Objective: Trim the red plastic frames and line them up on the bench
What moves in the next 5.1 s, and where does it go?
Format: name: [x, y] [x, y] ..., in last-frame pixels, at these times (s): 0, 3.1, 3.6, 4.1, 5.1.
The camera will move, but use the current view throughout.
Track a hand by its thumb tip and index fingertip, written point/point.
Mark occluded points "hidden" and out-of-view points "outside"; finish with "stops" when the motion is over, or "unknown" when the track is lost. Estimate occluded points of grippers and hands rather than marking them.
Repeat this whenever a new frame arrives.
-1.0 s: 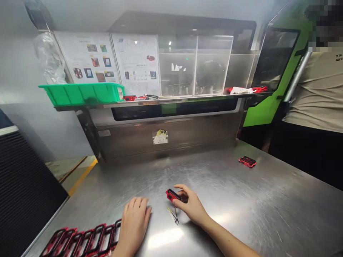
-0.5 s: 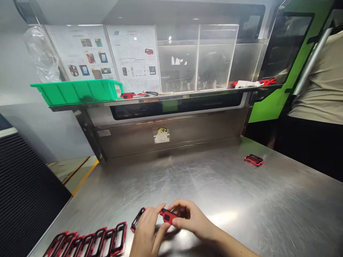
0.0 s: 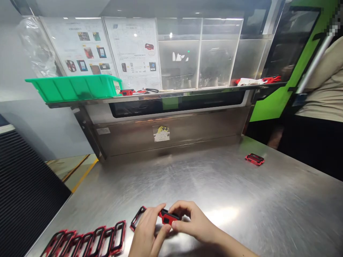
red and black plastic frame: [169, 218] [175, 223] [183, 197] [179, 197] [175, 219]

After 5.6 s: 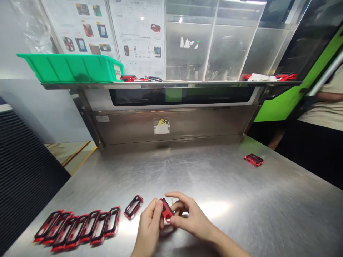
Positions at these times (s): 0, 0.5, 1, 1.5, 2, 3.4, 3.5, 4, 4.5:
red and black plastic frame: [167, 211] [166, 216] [172, 214] [171, 221] [170, 219] [172, 208] [173, 205] stops
left hand: [163, 201]/[162, 219] [166, 199]/[166, 215] [169, 208]/[171, 223] [173, 210]/[170, 229] [173, 208]/[168, 226] [167, 204]/[168, 213] [167, 206]/[169, 207] [171, 213]/[176, 211] [171, 213]/[175, 211]
right hand: [169, 223]/[164, 197] [165, 235]/[162, 212] [170, 220]/[169, 211] [174, 204]/[179, 220] [170, 213]/[173, 217] [168, 230]/[168, 199] [169, 224]/[169, 198] [175, 210]/[170, 208] [174, 210]/[171, 207]

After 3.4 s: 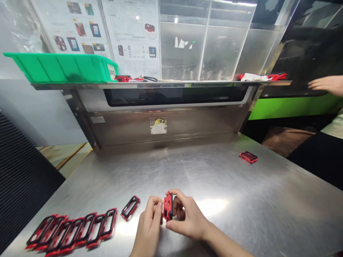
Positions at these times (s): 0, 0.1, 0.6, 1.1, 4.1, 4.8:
left hand: [163, 203]/[165, 212] [163, 205]/[165, 207] [168, 212]/[173, 210] [167, 212]/[172, 210] unknown
right hand: [165, 229]/[164, 198] [166, 223]/[165, 198] [171, 209]/[167, 207] [171, 209]/[168, 207] [165, 209]/[166, 211] [163, 220]/[169, 212]

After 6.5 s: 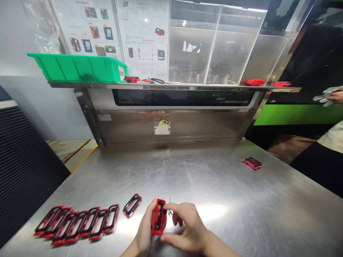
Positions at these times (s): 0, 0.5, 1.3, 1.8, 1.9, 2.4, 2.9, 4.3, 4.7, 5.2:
red and black plastic frame: [159, 217] [155, 206] [160, 211] [160, 211] [160, 211] [160, 205] [160, 206] [160, 210] stops
yellow-handled cutters: [170, 210] [170, 210] [172, 204] [184, 199] [188, 197] [201, 185] [197, 191] [184, 201] [188, 194] [190, 186]
left hand: [159, 199]/[159, 214] [153, 191]/[159, 209] [161, 195]/[163, 209] [164, 197]/[165, 208] [165, 197]/[165, 208] [164, 192]/[167, 202] [157, 192]/[165, 217] [161, 194]/[161, 227] [161, 194]/[162, 224] [160, 196]/[163, 220]
right hand: [162, 242]/[162, 210] [177, 205]/[167, 199] [169, 207]/[166, 209] [167, 212]/[164, 200] [167, 212]/[165, 195] [174, 197]/[174, 187] [174, 214]/[170, 200] [166, 219]/[159, 216] [168, 208]/[164, 207] [175, 196]/[173, 188]

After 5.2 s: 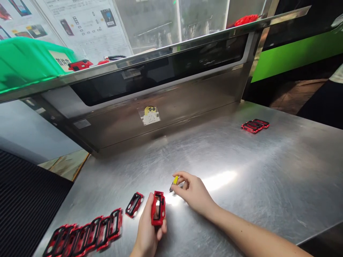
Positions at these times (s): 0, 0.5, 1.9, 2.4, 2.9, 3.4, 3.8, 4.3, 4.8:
red and black plastic frame: [158, 208] [157, 213] [160, 216] [160, 202] [151, 199] [143, 202] [132, 210] [136, 216] [133, 221]
yellow-handled cutters: [175, 183] [172, 193] [173, 195] [171, 197] [170, 200] [170, 203] stops
red and black plastic frame: [135, 205] [135, 205] [135, 205] [135, 205] hidden hidden hidden [126, 220] [126, 224]
left hand: [155, 194]/[164, 215] [156, 195]/[164, 211] [157, 197]/[168, 220] [167, 199]/[162, 208] [152, 197]/[141, 183] [140, 201]/[140, 200] [130, 207]/[134, 201] [129, 238]/[126, 205] [137, 241]/[134, 211]
right hand: [173, 188]/[171, 179] [173, 186]/[170, 187] [172, 189]/[172, 199] [172, 189]/[174, 200] [172, 186]/[175, 197] [170, 193]/[175, 199] [170, 195]/[174, 200] [169, 198]/[173, 204] [169, 199]/[172, 204]

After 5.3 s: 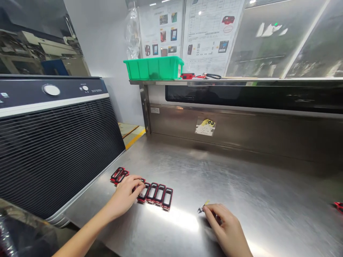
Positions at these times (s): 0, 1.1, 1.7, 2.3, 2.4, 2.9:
red and black plastic frame: [168, 198] [168, 198] [169, 200] [172, 230] stops
red and black plastic frame: [160, 194] [160, 194] [162, 194] [168, 216] stops
red and black plastic frame: [152, 192] [152, 192] [159, 198] [166, 203] stops
red and black plastic frame: [144, 192] hidden hidden [157, 194] stops
left hand: [141, 185]/[143, 191] [167, 192]/[153, 189] [167, 195]/[157, 188] [165, 223]/[168, 190] [166, 225]/[168, 191] [169, 223]/[169, 193]

